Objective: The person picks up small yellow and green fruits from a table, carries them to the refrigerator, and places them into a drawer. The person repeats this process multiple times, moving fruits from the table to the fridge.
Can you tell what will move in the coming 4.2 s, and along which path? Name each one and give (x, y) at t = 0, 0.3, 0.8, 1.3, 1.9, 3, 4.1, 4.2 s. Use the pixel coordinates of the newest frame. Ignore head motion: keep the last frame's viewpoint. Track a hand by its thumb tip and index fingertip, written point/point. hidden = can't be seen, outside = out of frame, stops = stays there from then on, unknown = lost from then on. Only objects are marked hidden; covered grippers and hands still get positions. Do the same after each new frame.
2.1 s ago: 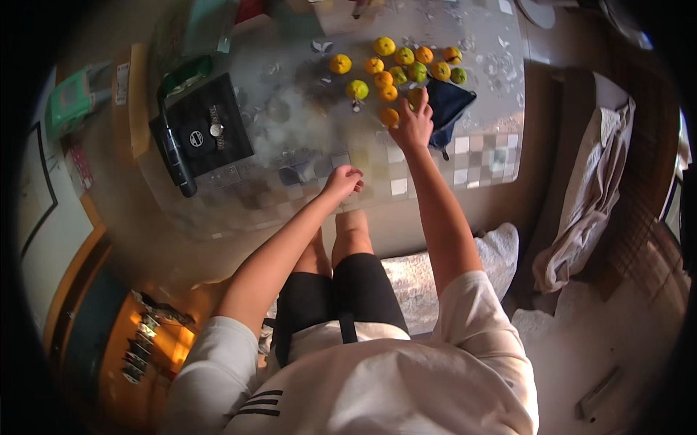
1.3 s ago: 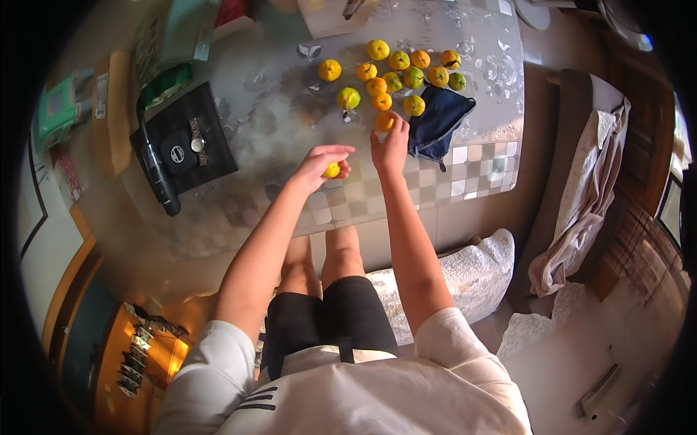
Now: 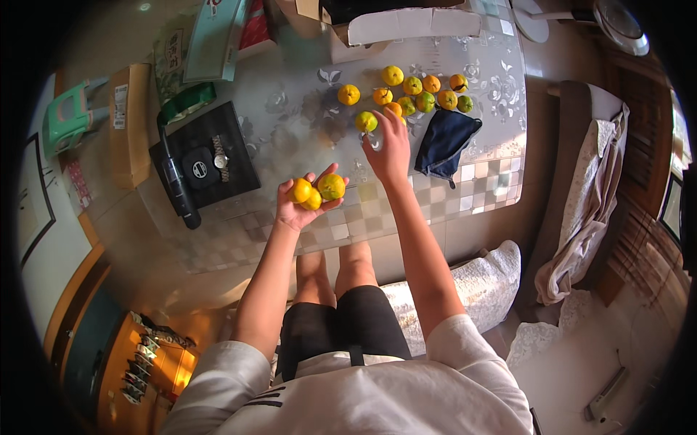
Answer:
orange-yellow citrus fruit: (300, 190) (298, 183) (331, 174) (334, 159) (321, 159) (312, 175) (234, 319) (228, 329)
yellow-green citrus fruit: (331, 186) (325, 184) (352, 185) (349, 177) (346, 165) (337, 181) (244, 323) (238, 333)
green citrus fruit with leaf: (366, 121) (367, 131) (334, 194) (340, 181) (330, 183) (321, 201) (256, 333) (249, 343)
small orange citrus fruit: (400, 121) (400, 121) (400, 121) (400, 121) (400, 121) (388, 128) hidden hidden
small orange citrus fruit: (392, 110) (392, 110) (392, 110) (392, 110) (392, 110) (375, 122) hidden hidden
left hand: (289, 178)/(309, 182) (289, 170)/(308, 175) (315, 167)/(340, 166) (322, 150)/(344, 150) (307, 148)/(331, 144) (294, 165)/(320, 159) (224, 348)/(236, 337) (219, 356)/(229, 344)
right hand: (369, 139)/(377, 115) (355, 142)/(371, 119) (330, 205)/(334, 174) (336, 199)/(345, 163) (391, 132)/(415, 125) (366, 118)/(374, 115) (352, 257)/(349, 257) (344, 272)/(341, 270)

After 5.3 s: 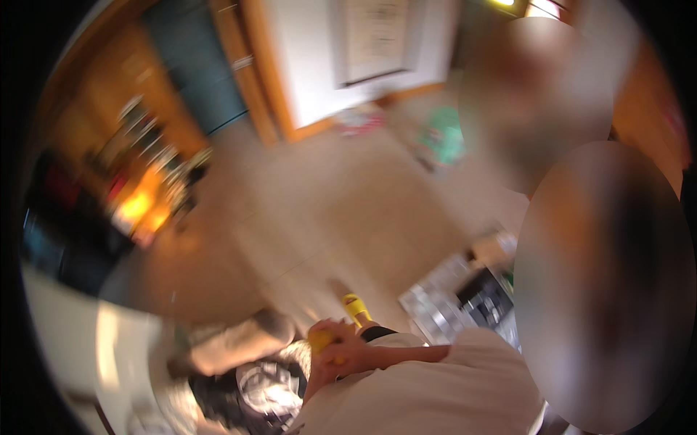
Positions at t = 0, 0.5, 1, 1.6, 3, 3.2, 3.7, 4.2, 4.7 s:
small orange citrus fruit: hidden hidden (164, 217) (118, 216) (71, 242) (68, 250) (61, 273) (57, 271) (60, 258)
small orange citrus fruit: hidden (229, 253) (154, 212) (110, 219) (65, 245) (63, 253) (56, 274) (53, 270) (56, 256)
left hand: (310, 315)/(327, 312) (232, 254)/(243, 246) (168, 223)/(177, 215) (114, 232)/(118, 224) (74, 258)/(75, 253) (71, 265)/(72, 261) (63, 282)/(64, 278) (59, 283)/(60, 279) (56, 276)/(56, 274)
right hand: (322, 366)/(322, 362) (240, 278)/(237, 270) (160, 230)/(156, 221) (115, 227)/(112, 220) (68, 247)/(66, 243) (65, 256)/(63, 252) (58, 276)/(56, 273) (54, 273)/(52, 270) (56, 259)/(56, 257)

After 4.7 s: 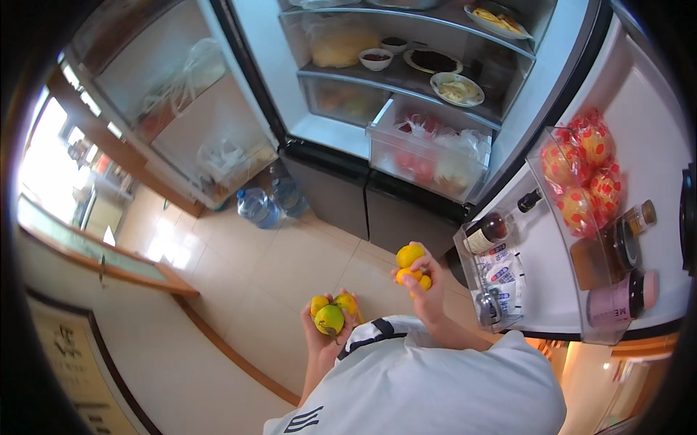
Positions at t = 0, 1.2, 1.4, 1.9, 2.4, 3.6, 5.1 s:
orange-yellow citrus fruit: (319, 306) (342, 135) (336, 126) (335, 113) (359, 113) (341, 122) (366, 125)
yellow-green citrus fruit: (345, 304) (360, 146) (354, 136) (351, 123) (373, 122) (354, 133) (372, 146)
green citrus fruit with leaf: (329, 319) (340, 148) (334, 138) (333, 125) (354, 124) (335, 134) (354, 135)
small orange citrus fruit: (420, 281) (462, 160) (447, 140) (399, 116) stops
small orange citrus fruit: (411, 257) (444, 146) (447, 134) (401, 116) (401, 116) (399, 134) (401, 142)
left hand: (313, 301)/(326, 298) (336, 129)/(351, 133) (330, 120)/(345, 123) (333, 108)/(347, 112) (355, 107)/(369, 113) (338, 116)/(350, 121) (367, 119)/(375, 128)
right hand: (403, 278)/(412, 271) (456, 169)/(460, 165) (438, 145)/(442, 140) (401, 122)/(414, 113) (410, 134)/(411, 131) (399, 149)/(401, 148) (438, 174)/(438, 175)

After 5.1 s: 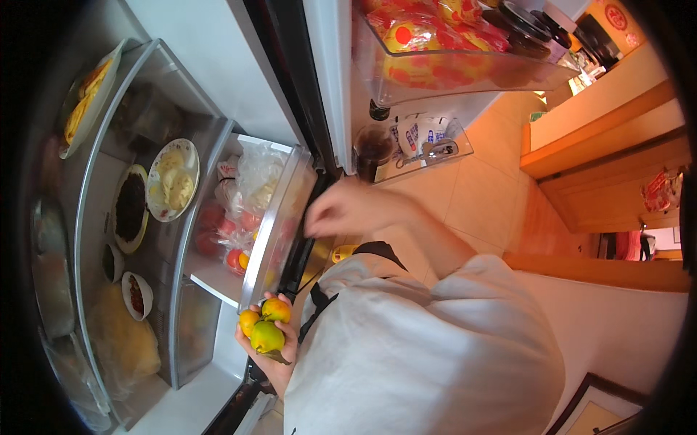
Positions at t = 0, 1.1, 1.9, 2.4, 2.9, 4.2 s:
orange-yellow citrus fruit: (249, 322) (253, 289) (242, 343) (307, 426) outside outside
yellow-green citrus fruit: (276, 311) (283, 282) (249, 328) (297, 413) outside outside
green citrus fruit with leaf: (267, 336) (270, 306) (258, 350) (311, 427) outside outside
metal tool with clear ring: (431, 152) (437, 139) (283, 288) (273, 386) outside outside
left hand: (239, 321)/(250, 310) (242, 286)/(256, 280) (232, 347)/(235, 325) (305, 432)/(295, 420) outside outside
right hand: (314, 228)/(310, 225) (440, 135)/(450, 127) (289, 279)/(279, 257) (269, 380)/(257, 375) outside outside

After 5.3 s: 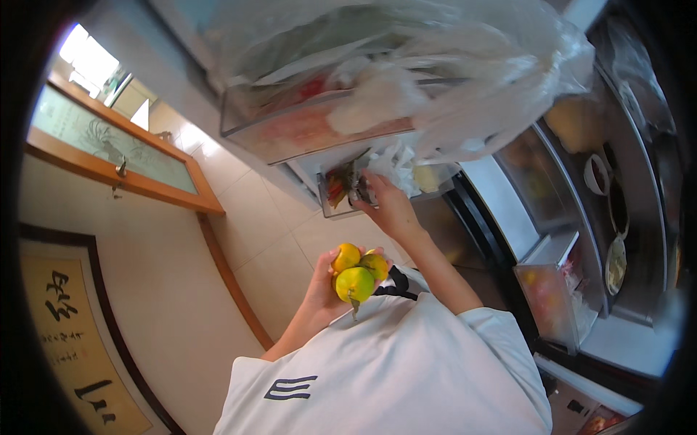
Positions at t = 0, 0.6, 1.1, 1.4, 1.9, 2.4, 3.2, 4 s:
small yellow citrus fruit: hidden hidden (503, 391) (504, 394) (519, 387) (528, 385) (516, 372) (515, 368)
orange-yellow citrus fruit: (345, 258) (473, 276) (517, 386) (517, 388) (530, 381) (539, 380) (526, 371) (525, 366)
yellow-green citrus fruit: (374, 266) (451, 348) (490, 387) (506, 401) (518, 396) (526, 405) (504, 402) (504, 402)
green citrus fruit with leaf: (354, 284) (468, 319) (514, 421) (520, 408) (528, 403) stops
metal tool with clear ring: (363, 189) (485, 285) hidden hidden hidden hidden hidden hidden
white milk pouch: hidden hidden (518, 423) (518, 423) (518, 423) (518, 423) (500, 414) (512, 416)
left hand: (336, 248)/(361, 250) (478, 266)/(482, 283) (525, 379)/(518, 389) (523, 383)/(518, 393) (538, 376)/(529, 387) (547, 376)/(537, 387) (535, 366)/(525, 375) (533, 360)/(525, 370)
right hand: (361, 201)/(367, 175) (466, 338)/(486, 325) (513, 415)/(520, 414) (526, 407)/(526, 404) (508, 404)/(527, 394) (521, 408)/(528, 408) (501, 411)/(501, 416) (517, 421)/(514, 424)

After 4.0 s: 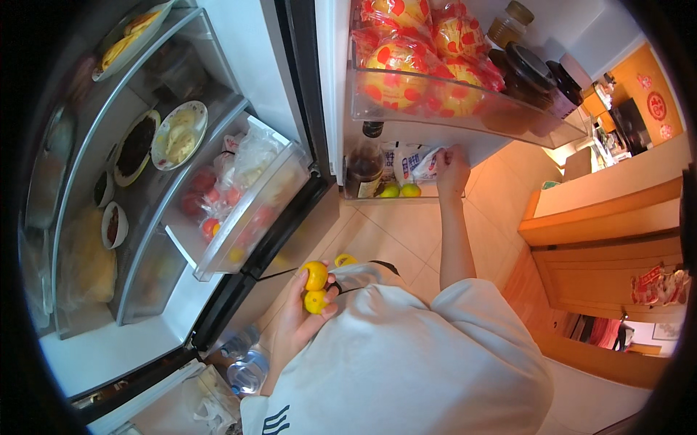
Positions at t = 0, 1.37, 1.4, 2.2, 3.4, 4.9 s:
small yellow citrus fruit: (316, 301) (319, 299) (319, 299) (328, 303) (323, 301) (437, 181)
orange-yellow citrus fruit: (315, 275) (320, 273) (320, 273) (329, 275) (324, 274) (423, 191)
left hand: (302, 271)/(324, 263) (308, 267)/(331, 263) (309, 267)/(332, 263) (322, 270)/(344, 269) (316, 268)/(338, 266) (331, 270)/(353, 253)
right hand: (438, 150)/(443, 150) (423, 181)/(434, 170) (424, 180)/(435, 168) (434, 153)/(437, 154) (445, 159)/(453, 154) (427, 187)/(434, 171)

